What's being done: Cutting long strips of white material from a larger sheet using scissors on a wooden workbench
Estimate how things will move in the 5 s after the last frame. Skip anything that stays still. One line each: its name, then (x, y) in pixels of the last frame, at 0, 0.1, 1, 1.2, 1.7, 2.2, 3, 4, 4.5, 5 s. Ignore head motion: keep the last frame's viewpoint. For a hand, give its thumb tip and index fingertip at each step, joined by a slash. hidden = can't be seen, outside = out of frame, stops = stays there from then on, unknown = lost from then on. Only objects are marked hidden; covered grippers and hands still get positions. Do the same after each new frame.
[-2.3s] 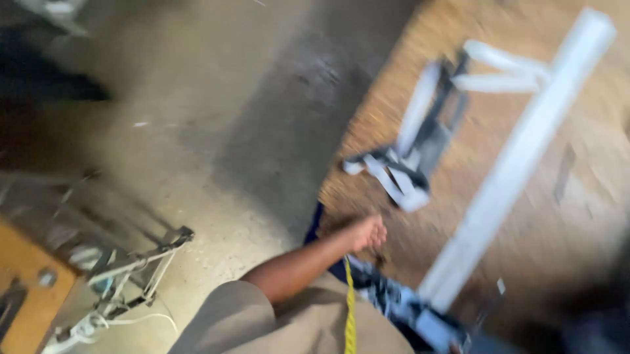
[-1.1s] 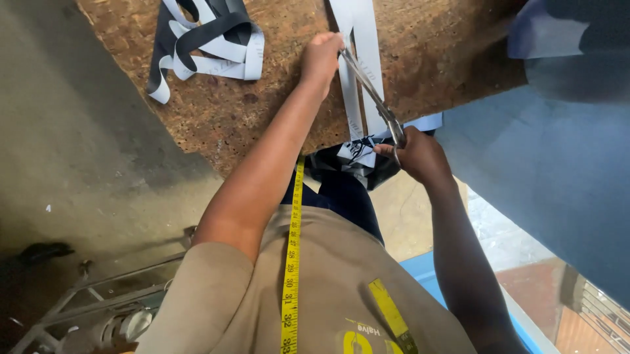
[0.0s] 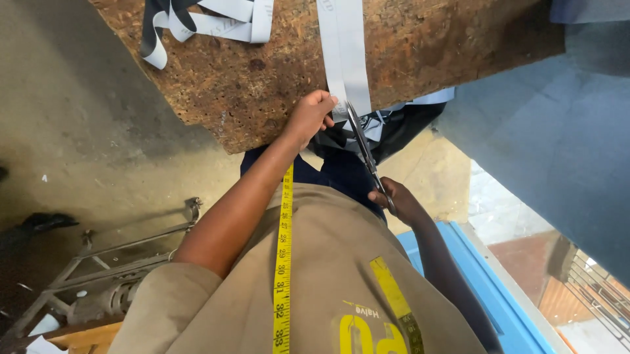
large metal scissors: (365, 150) (363, 147) (350, 122) (350, 120) (350, 107) (349, 104) (346, 87) (341, 46) (340, 38) (337, 14)
long wide white strip: (344, 51) (343, 53) (342, 51) (343, 50) (344, 47) (345, 48) (346, 42) (345, 26) (344, 22) (344, 12)
right hand: (366, 194)/(376, 196) (359, 188)/(368, 189) (336, 154)/(350, 164) (336, 154)/(350, 165) (335, 139)/(348, 149) (335, 141)/(347, 151) (330, 123)/(346, 136) (325, 83)/(341, 98) (323, 79)/(340, 92) (317, 54)/(338, 69)

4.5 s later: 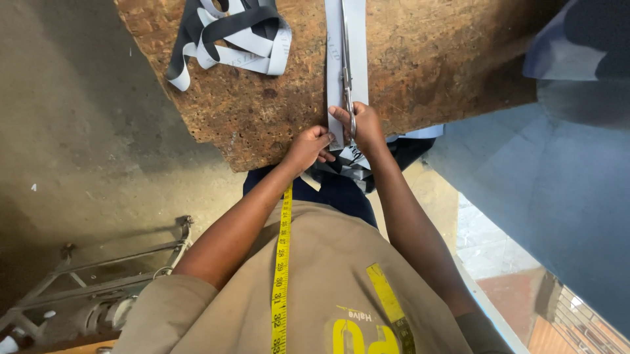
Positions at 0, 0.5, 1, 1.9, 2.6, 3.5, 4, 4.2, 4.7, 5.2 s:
large metal scissors: (348, 75) (346, 54) (348, 49) (344, 33) (342, 2) outside outside outside outside outside
long wide white strip: (348, 61) (348, 53) (347, 8) stops
left hand: (335, 134)/(336, 135) (335, 135)/(335, 137) (332, 105)/(327, 85) (355, 116)/(347, 87) (355, 114)/(350, 85) (357, 114)/(354, 79) stops
right hand: (330, 108)/(344, 120) (326, 86)/(343, 100) (333, 83)/(348, 100) (331, 72)/(341, 84) (324, 42)/(341, 61) (319, 9)/(339, 31) outside/(341, 1) outside/(341, 4) outside outside

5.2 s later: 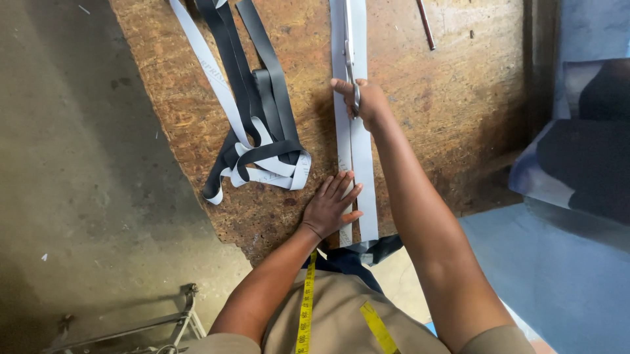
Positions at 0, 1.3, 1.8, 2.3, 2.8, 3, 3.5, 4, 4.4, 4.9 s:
large metal scissors: (349, 51) (343, 10) (343, 3) outside outside outside outside outside outside (416, 99)
right hand: (329, 81)/(348, 94) (323, 43)/(341, 57) (324, 39)/(344, 49) (321, 23)/(340, 31) outside/(335, 12) (321, 3)/(338, 13) outside outside outside/(333, 2) (410, 134)/(424, 138)

